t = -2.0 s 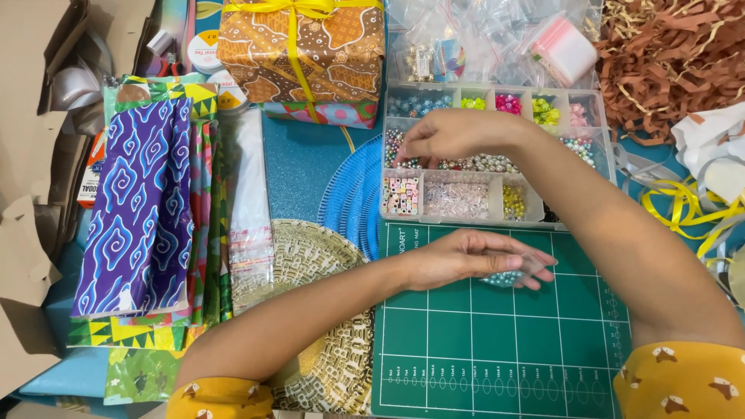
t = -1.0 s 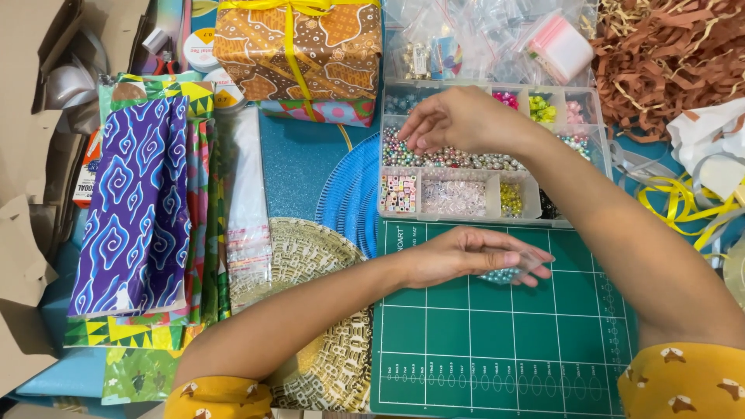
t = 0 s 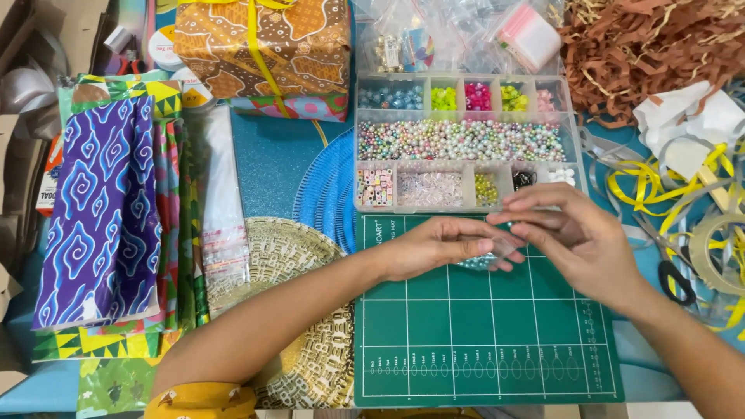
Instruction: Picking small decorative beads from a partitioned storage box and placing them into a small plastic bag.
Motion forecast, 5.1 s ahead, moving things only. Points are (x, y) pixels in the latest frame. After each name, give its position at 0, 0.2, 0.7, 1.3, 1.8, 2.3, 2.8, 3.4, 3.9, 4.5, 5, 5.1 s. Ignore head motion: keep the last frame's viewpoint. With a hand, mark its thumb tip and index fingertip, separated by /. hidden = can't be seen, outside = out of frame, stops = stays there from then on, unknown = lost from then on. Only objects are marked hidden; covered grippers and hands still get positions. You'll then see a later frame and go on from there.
small teal bead: (509, 225) (522, 236) (519, 246) hidden hidden hidden hidden hidden hidden hidden hidden hidden
right hand: (522, 230)/(512, 209) (537, 246)/(534, 225) (530, 253)/(522, 234) (536, 241)/(522, 227) (403, 130)/(395, 117) (387, 135)/(380, 134) (380, 149)/(372, 139) (379, 143)/(374, 139) (377, 154)/(381, 155) (381, 157)/(386, 161) stops

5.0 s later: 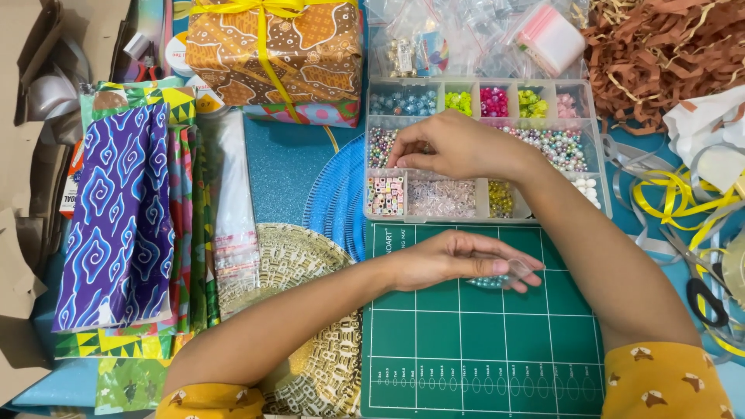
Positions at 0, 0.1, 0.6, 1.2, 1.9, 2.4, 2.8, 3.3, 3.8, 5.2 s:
left hand: (508, 269)/(539, 266) (508, 269)/(539, 266) (509, 268)/(539, 266) (508, 268)/(539, 266) (503, 257)/(529, 254) (498, 255)/(526, 249) (497, 258)/(528, 258) (498, 258)/(530, 257) (497, 265)/(531, 262) (502, 259)/(534, 261)
right hand: (396, 165)/(396, 168) (398, 161)/(397, 164) (427, 166)/(422, 167) (424, 161)/(423, 156) (521, 248)/(517, 240) (532, 249)/(522, 245) (532, 257)/(523, 247) (532, 254)/(515, 242) (475, 208)/(458, 199) (401, 130)/(404, 128)

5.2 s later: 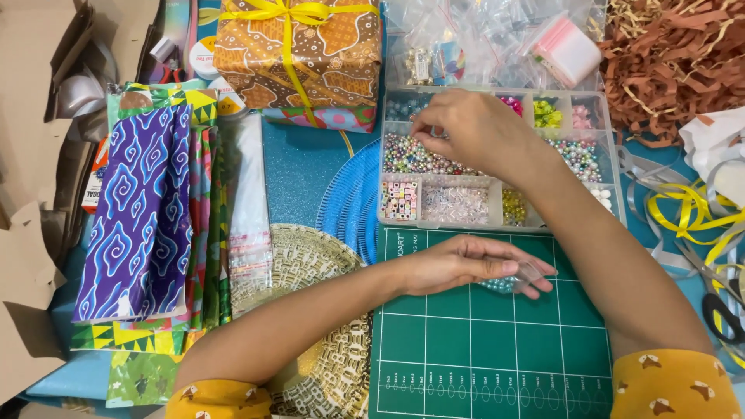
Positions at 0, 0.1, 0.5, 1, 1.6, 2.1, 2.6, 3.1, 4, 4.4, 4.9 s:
small teal bead: hidden hidden hidden hidden hidden (439, 155) (557, 234) (547, 258) hidden hidden hidden
left hand: (519, 267)/(551, 271) (519, 267)/(551, 270) (518, 267)/(551, 270) (518, 268)/(551, 270) (520, 268)/(552, 271) (520, 267)/(551, 270) (522, 266)/(553, 263) (526, 265)/(552, 258) (514, 261)/(532, 263) (525, 259)/(551, 263) (520, 258)/(547, 264)
right hand: (419, 137)/(422, 135) (420, 143)/(422, 140) (427, 141)/(423, 149) (423, 138)/(420, 151) (423, 142)/(418, 147) (446, 157)/(449, 156) (548, 237)/(556, 227) (551, 258)/(543, 247) (536, 273)/(533, 273) (586, 187)/(580, 180) (556, 166)/(558, 161)

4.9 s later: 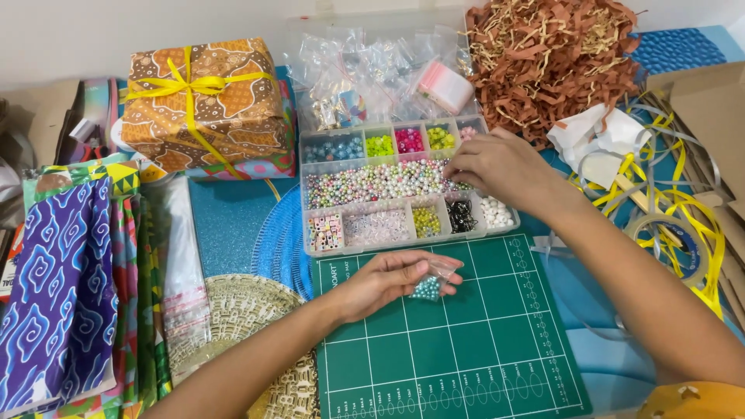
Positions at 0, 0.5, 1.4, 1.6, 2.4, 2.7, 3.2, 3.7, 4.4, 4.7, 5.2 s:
small teal bead: hidden hidden hidden hidden (464, 180) (462, 248) (449, 259) (449, 261) hidden hidden hidden
right hand: (454, 178)/(455, 174) (452, 181)/(450, 175) (443, 179)/(443, 175) (445, 178)/(441, 174) (464, 186)/(456, 178) (462, 252)/(454, 239) (455, 259)/(446, 251) (450, 261)/(442, 253) (450, 222)/(436, 215) (425, 172)/(415, 170) (429, 170)/(409, 168)

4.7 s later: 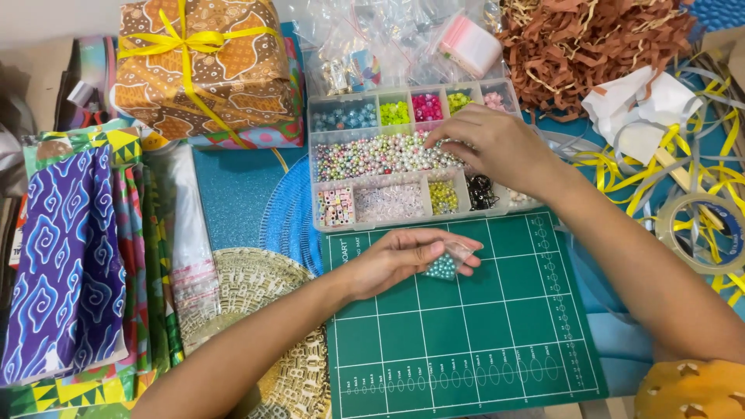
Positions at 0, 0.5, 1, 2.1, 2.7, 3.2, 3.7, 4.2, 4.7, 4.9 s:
right hand: (444, 146)/(433, 143) (449, 143)/(427, 141) (448, 147)/(436, 148) (462, 241)/(454, 237) (498, 143)/(492, 136) (492, 141)/(485, 133) (489, 144)/(486, 135) (477, 143)/(478, 139) (472, 154)/(475, 150) (473, 154)/(474, 148)

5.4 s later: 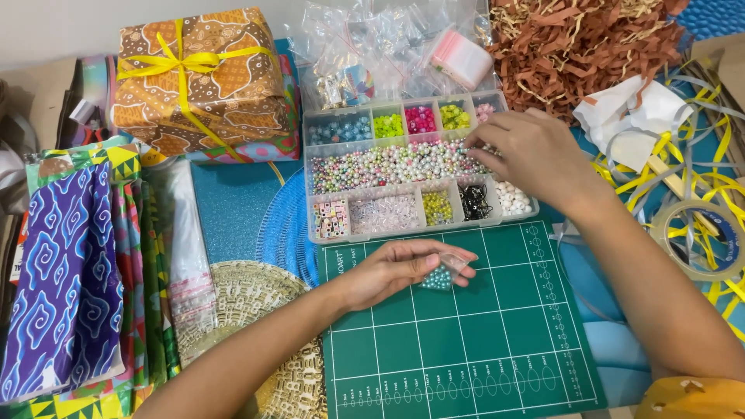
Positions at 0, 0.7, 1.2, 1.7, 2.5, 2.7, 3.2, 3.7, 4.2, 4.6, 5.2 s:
right hand: (469, 153)/(472, 146) (472, 259)/(464, 246) (475, 260)/(464, 243) (468, 263)/(460, 249) (468, 261)/(463, 233) (468, 261)/(471, 224) (513, 165)/(505, 159) (496, 138)/(489, 141) (495, 134)/(492, 138) (507, 138)/(480, 131) (517, 129)/(500, 131)

